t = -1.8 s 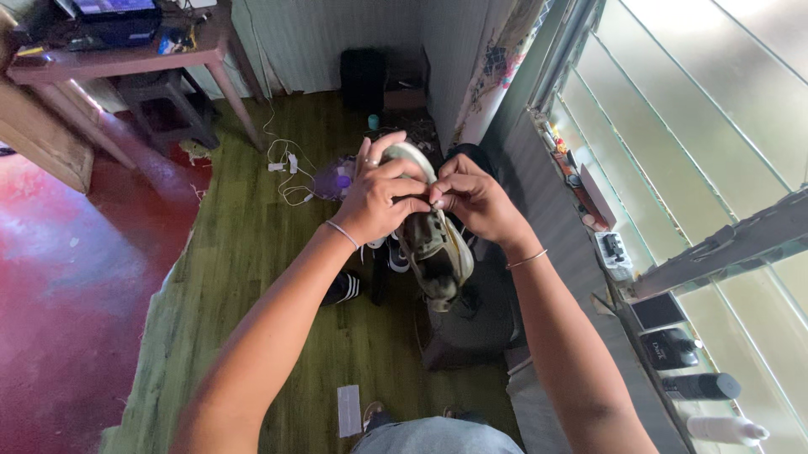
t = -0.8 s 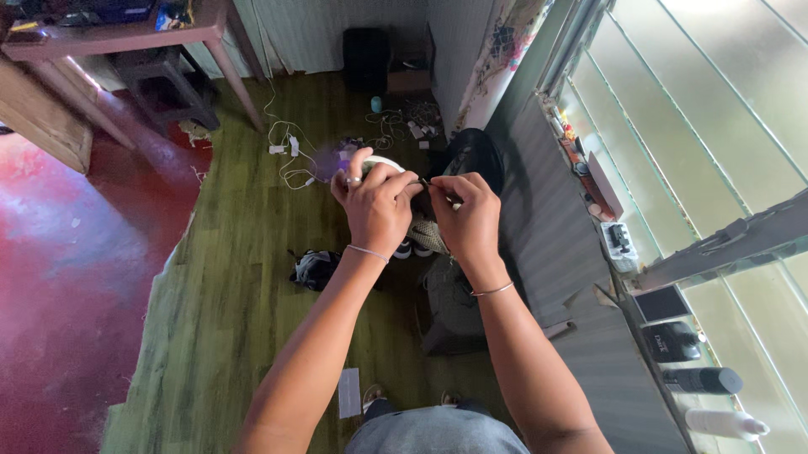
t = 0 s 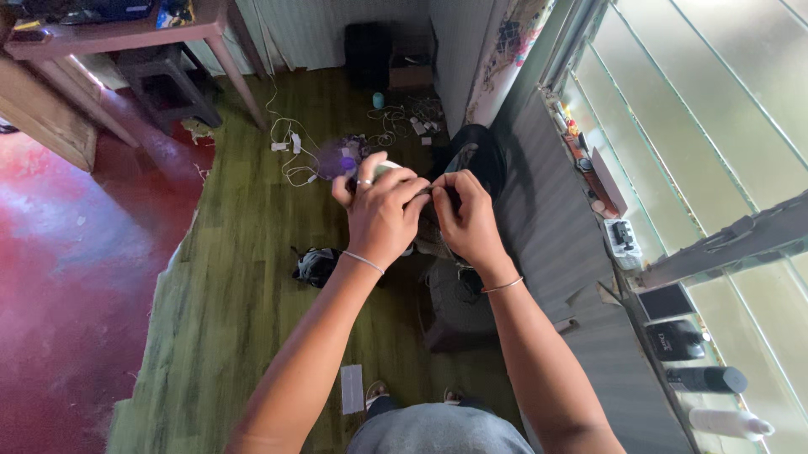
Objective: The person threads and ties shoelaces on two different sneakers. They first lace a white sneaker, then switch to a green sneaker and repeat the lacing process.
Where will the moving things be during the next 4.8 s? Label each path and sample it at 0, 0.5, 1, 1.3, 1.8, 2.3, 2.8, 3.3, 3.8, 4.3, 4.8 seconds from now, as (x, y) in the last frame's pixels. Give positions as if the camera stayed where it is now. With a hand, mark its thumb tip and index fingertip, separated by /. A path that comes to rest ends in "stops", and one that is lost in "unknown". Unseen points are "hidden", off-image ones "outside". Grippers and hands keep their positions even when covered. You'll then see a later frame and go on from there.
olive green knit sneaker: (422, 221) (421, 222) (417, 224) (416, 220) (416, 222) (416, 222) (415, 225) (405, 218) (404, 231) (385, 218) (380, 210)
olive shoelace: (431, 187) (420, 189) (420, 188) (430, 190) (421, 187) (420, 188) (416, 190) (420, 197) (402, 202) (380, 198) (388, 191)
left hand: (425, 197)/(423, 185) (413, 191)/(414, 184) (410, 185)/(416, 184) (408, 184)/(414, 183) (407, 186)/(414, 180) (409, 187)/(414, 183) (408, 191)/(413, 184) (383, 186)/(386, 181) (386, 203)/(388, 201) (367, 198)/(362, 191) (363, 187)/(361, 180)
right hand: (435, 188)/(437, 188) (426, 193)/(428, 184) (424, 187)/(427, 186) (440, 183)/(442, 175) (427, 187)/(431, 183) (426, 189)/(430, 187) (422, 192)/(425, 186) (440, 209)/(444, 196) (405, 130)/(405, 125) (428, 185)/(420, 185) (425, 207)/(429, 190)

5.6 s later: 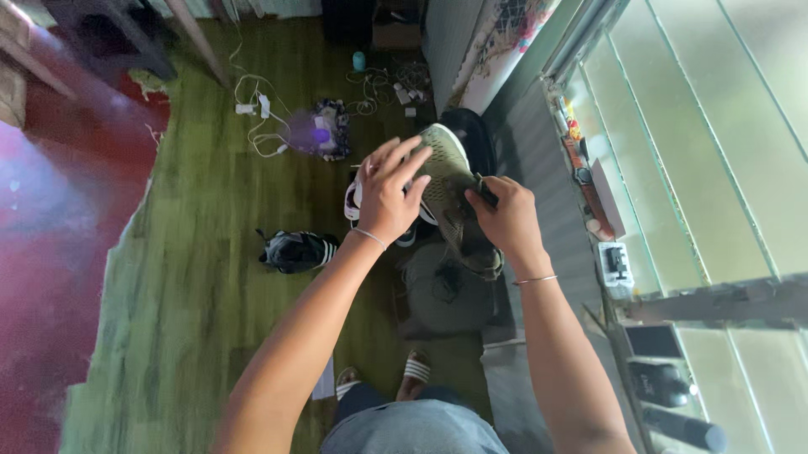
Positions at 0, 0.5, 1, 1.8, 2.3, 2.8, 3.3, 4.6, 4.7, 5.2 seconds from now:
olive green knit sneaker: (452, 195) (435, 191) (390, 227) (382, 262) (383, 265) (380, 270) (387, 272) (502, 233) (482, 232) (397, 217)
olive shoelace: (481, 187) (468, 204) (482, 222) (424, 266) (413, 260) (413, 260) (413, 260) hidden hidden hidden
black shoelace: (448, 281) (448, 281) (448, 281) (448, 281) (441, 268) (439, 263) (446, 253) (604, 230) (621, 227) (610, 223)
left hand: (426, 178)/(425, 148) (453, 226)/(430, 203) (397, 252)/(381, 236) (386, 283)/(376, 268) (388, 287)/(378, 274) (387, 291)/(379, 279) (394, 295)/(385, 281) (487, 264)/(501, 244) (469, 255)/(485, 246) (390, 238)/(393, 232)
right hand: (468, 193)/(477, 186) (458, 204)/(461, 199) (499, 203)/(490, 206) (468, 276)/(472, 277) (437, 292)/(442, 284) (438, 280)/(442, 280) (469, 258)/(468, 259) (660, 179)/(642, 184) (706, 168)/(687, 166) (774, 147)/(761, 145)

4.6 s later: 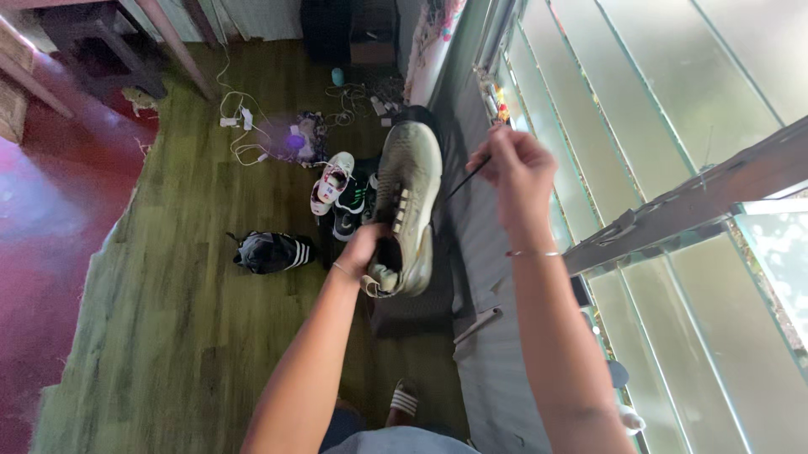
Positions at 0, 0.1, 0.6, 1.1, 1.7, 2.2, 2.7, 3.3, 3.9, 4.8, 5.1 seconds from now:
olive green knit sneaker: (407, 202) (393, 204) (327, 198) (304, 195) (269, 193) (269, 187) (299, 177) (313, 182) (297, 177) (299, 211) (296, 216)
black shoelace: (465, 180) (472, 172) (477, 172) (487, 168) (502, 163) (472, 176) (345, 186) (345, 180) (338, 180) (325, 179) (323, 180)
left hand: (393, 229)/(408, 213) (380, 224)/(397, 218) (319, 216)/(326, 213) (290, 212)/(283, 200) (259, 211)/(245, 203) (257, 205)/(250, 200) (290, 203)/(284, 191) (313, 221)/(300, 197) (301, 186)/(269, 149) (293, 183)/(293, 178) (293, 187)/(291, 184)
right hand: (498, 130)/(489, 138) (521, 114)/(512, 116) (563, 92)/(560, 94) (591, 102)/(593, 91) (637, 108)/(627, 109) (498, 122)/(494, 119) (333, 167)/(339, 160) (332, 176)/(337, 172) (331, 176)/(332, 171) (314, 189)/(317, 180) (310, 190)/(314, 184)

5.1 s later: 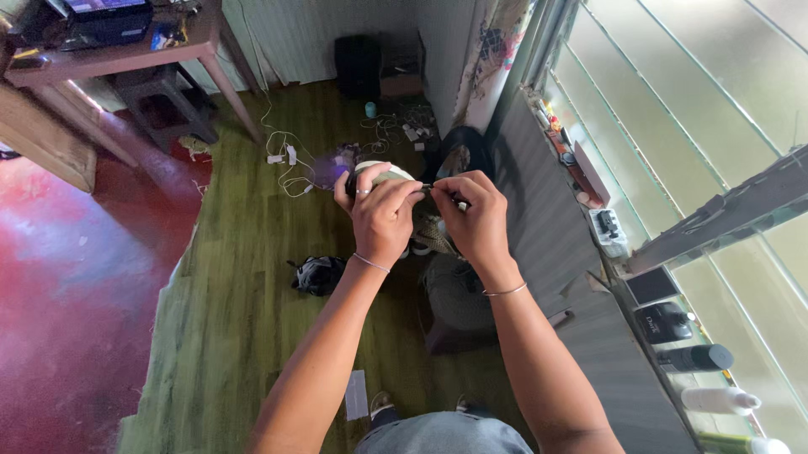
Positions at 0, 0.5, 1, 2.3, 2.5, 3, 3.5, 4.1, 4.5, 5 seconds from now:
olive green knit sneaker: (420, 217) (422, 223) (422, 224) (421, 227) (420, 226) (413, 230) (376, 231) (349, 221) (369, 213) (418, 195)
black shoelace: (427, 187) (427, 195) (429, 196) (426, 200) (426, 200) (417, 202) (384, 201) (355, 197) (375, 187) (422, 168)
left hand: (416, 191)/(417, 187) (415, 197)/(420, 194) (415, 201)/(419, 198) (410, 203)/(416, 201) (413, 203)/(417, 200) (409, 203)/(408, 200) (374, 202)/(370, 201) (350, 199)/(344, 195) (369, 191)/(364, 188) (417, 173)/(413, 168)
right hand: (434, 192)/(439, 185) (433, 201)/(437, 191) (437, 201)/(441, 192) (432, 206)/(438, 198) (430, 206)/(436, 199) (422, 204)/(425, 202) (395, 199)/(396, 195) (363, 200)/(371, 177) (385, 188)/(391, 173) (434, 168)/(437, 155)

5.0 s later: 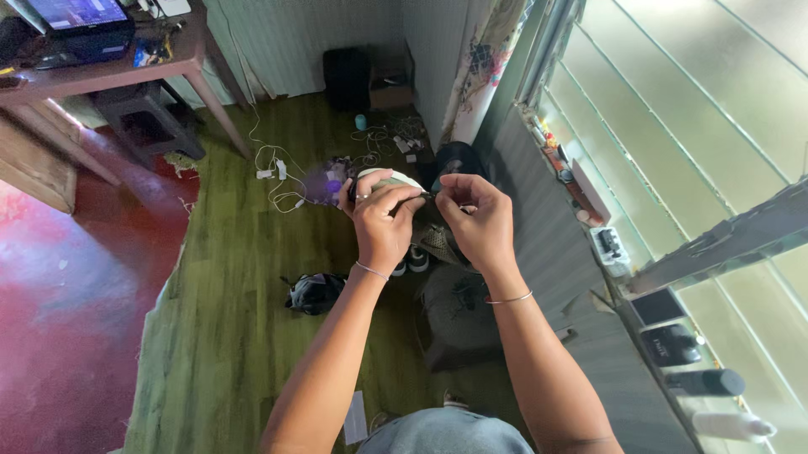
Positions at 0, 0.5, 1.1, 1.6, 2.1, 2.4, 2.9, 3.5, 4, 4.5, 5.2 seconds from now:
olive green knit sneaker: (424, 222) (457, 208) (468, 202) (468, 203) (472, 204) (471, 214) (460, 216) (470, 225) (426, 224) (378, 226) (392, 218)
black shoelace: (428, 194) (461, 181) (473, 176) (469, 177) (468, 176) (462, 183) (457, 193) (456, 187) (469, 148) (506, 157) (408, 204)
left hand: (422, 199)/(418, 194) (455, 186)/(453, 181) (463, 181)/(459, 176) (462, 183)/(460, 180) (462, 184)/(459, 179) (455, 187)/(453, 181) (452, 201)/(448, 190) (460, 201)/(458, 172) (420, 200)/(424, 175) (376, 202)/(380, 179) (396, 190)/(406, 171)
right hand: (440, 195)/(443, 181) (469, 180)/(473, 168) (485, 174)/(484, 161) (482, 173)/(480, 161) (479, 175)/(474, 162) (471, 178)/(467, 169) (463, 194)/(464, 184) (461, 182)/(460, 184) (531, 84)/(526, 93) (610, 75)/(607, 82) (386, 224)/(402, 187)

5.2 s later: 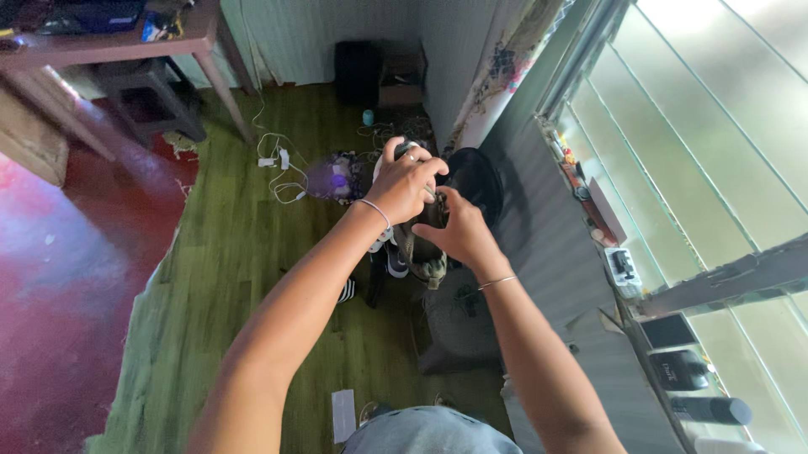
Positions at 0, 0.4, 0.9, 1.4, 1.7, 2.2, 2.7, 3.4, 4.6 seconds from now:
olive green knit sneaker: (423, 221) (438, 188) (441, 184) (445, 185) (445, 190) (427, 207) (435, 212) (443, 212) (442, 218)
black shoelace: (441, 208) (462, 198) (466, 207) (472, 208) (463, 218) (443, 236) (483, 234) (461, 221) (455, 219)
left hand: (429, 192)/(442, 174) (445, 196)/(439, 152) (420, 214)/(427, 180) (430, 218)/(411, 218) (450, 208)/(421, 184) (414, 214)/(429, 191) (436, 214)/(433, 198) (448, 205)/(443, 199) (449, 215)/(445, 209)
right hand: (417, 227)/(437, 190) (450, 201)/(457, 212) (447, 204)/(448, 219) (460, 205)/(459, 225) (447, 214)/(442, 225) (453, 240)/(448, 235) (517, 186)/(513, 184) (473, 205)/(472, 197) (463, 219)/(460, 212)

